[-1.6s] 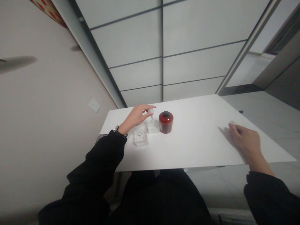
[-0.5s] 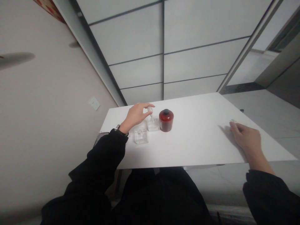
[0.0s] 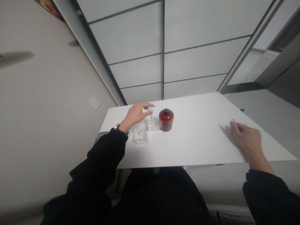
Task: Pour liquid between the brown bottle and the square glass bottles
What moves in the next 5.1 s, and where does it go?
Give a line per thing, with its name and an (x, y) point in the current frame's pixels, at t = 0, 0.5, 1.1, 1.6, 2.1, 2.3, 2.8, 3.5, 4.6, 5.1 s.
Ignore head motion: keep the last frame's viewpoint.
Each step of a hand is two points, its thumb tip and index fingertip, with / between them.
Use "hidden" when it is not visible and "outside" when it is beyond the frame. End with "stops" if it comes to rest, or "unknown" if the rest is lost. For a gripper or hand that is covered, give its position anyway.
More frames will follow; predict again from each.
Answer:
white pump dispenser top: (150, 110) (149, 109) (152, 101) (159, 109) (158, 111) (157, 112) (156, 115) stops
brown bottle: (166, 121) (166, 121) (166, 121) (166, 121) (166, 121) (166, 121) (166, 121) (168, 127) (169, 131) (172, 132)
small black bottle cap: (166, 111) (166, 111) (166, 111) (166, 111) (166, 111) (166, 111) (166, 111) (166, 111) (171, 121) (166, 104)
square clear glass bottle: (153, 124) (153, 124) (153, 124) (153, 124) (153, 124) (154, 127) (153, 132) (153, 136) stops
left hand: (152, 111)/(155, 107) (151, 110)/(154, 105) (153, 103)/(156, 97) (160, 113)/(162, 107) (154, 125)/(157, 116) (154, 129)/(158, 118) (153, 139)/(156, 120) (160, 130)/(163, 116) (175, 126)/(171, 123) (169, 109)/(171, 105)
right hand: (230, 123)/(229, 131) (230, 123)/(230, 131) (229, 124)/(230, 132) (228, 125)/(230, 131) (227, 122)/(228, 132) (226, 123)/(227, 132) (207, 123)/(209, 129) (163, 132)/(167, 117) (163, 135)/(167, 121) (167, 137)/(171, 123)

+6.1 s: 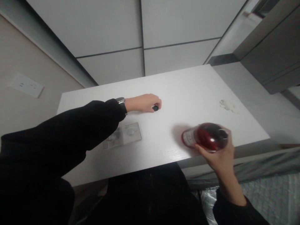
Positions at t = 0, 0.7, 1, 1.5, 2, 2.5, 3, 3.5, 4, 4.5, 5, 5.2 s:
brown bottle: (206, 138) (172, 142) (155, 148) (148, 146) (151, 142) (150, 142) (149, 144) (147, 144) stops
square clear glass bottle: (112, 139) (112, 139) (116, 140) (116, 146) (117, 146) (116, 150) (113, 162) (113, 161) (113, 156) (109, 155) stops
left hand: (153, 110)/(159, 110) (107, 146)/(92, 122) (120, 148)/(111, 128) (118, 156)/(108, 137) (119, 157)/(108, 138) (118, 162)/(108, 142) (113, 179)/(106, 151) (112, 181)/(105, 149) (113, 173)/(105, 138) (113, 173)/(109, 133) (115, 174)/(114, 132) (117, 172)/(116, 131)
right hand: (188, 142)/(204, 126) (161, 150)/(174, 131) (142, 159)/(151, 139) (134, 157)/(146, 136) (136, 155)/(148, 134) (137, 157)/(150, 133) (136, 160)/(148, 135) (136, 163)/(143, 134) (136, 164)/(145, 129) (134, 166)/(148, 126) stops

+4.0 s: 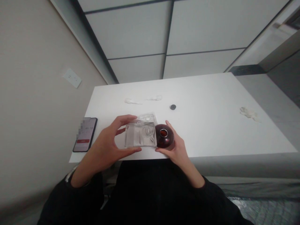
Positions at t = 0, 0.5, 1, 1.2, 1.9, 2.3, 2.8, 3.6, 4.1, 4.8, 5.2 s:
left hand: (141, 147)/(136, 120) (144, 145)/(141, 116) (147, 145)/(145, 115) (149, 143)/(147, 114) (150, 144)/(153, 116) (150, 143)/(154, 115) (151, 142)/(154, 116) (151, 138)/(153, 114) (149, 138)/(154, 114) (145, 140)/(152, 115) (140, 142)/(152, 115)

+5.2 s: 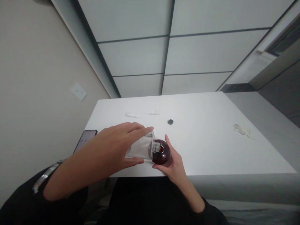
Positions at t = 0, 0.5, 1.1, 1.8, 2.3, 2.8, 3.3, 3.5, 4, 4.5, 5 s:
left hand: (139, 158)/(151, 132) (137, 157)/(150, 132) (140, 156)/(151, 131) (142, 155)/(153, 132) (141, 156)/(154, 132) (142, 155)/(154, 132) (140, 155)/(155, 132) (140, 155)/(155, 132) (143, 155)/(154, 136) (147, 155)/(152, 138) (144, 155)/(154, 136)

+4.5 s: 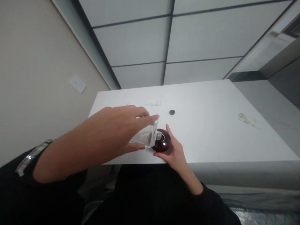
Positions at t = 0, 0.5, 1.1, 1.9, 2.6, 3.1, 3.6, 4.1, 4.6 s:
square clear glass bottle: (144, 134) (145, 134) (145, 134) (147, 135) (150, 135) (150, 135) (153, 136) (158, 138) (158, 139)
left hand: (147, 142)/(152, 125) (144, 142)/(154, 124) (149, 140)/(156, 124) (148, 137)/(158, 126) (151, 134)/(159, 126) (151, 134)/(159, 126) (154, 129)/(161, 126) (152, 126)/(161, 126) (156, 135)/(163, 130)

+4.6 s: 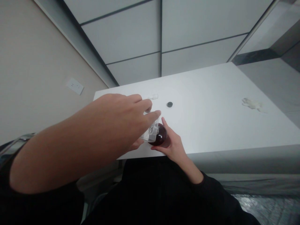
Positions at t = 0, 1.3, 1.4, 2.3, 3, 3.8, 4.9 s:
brown bottle: (159, 136) (163, 135) (163, 135) (163, 135) (166, 139) (167, 142) (161, 135)
square clear glass bottle: (150, 133) (155, 133) (155, 134) (157, 135) (162, 139) (165, 142) (154, 132)
left hand: (146, 129)/(155, 123) (151, 131)/(157, 124) (151, 132)/(157, 125) (152, 133)/(158, 125) (159, 136)/(158, 128) (153, 124)/(154, 132) (146, 134)/(156, 123)

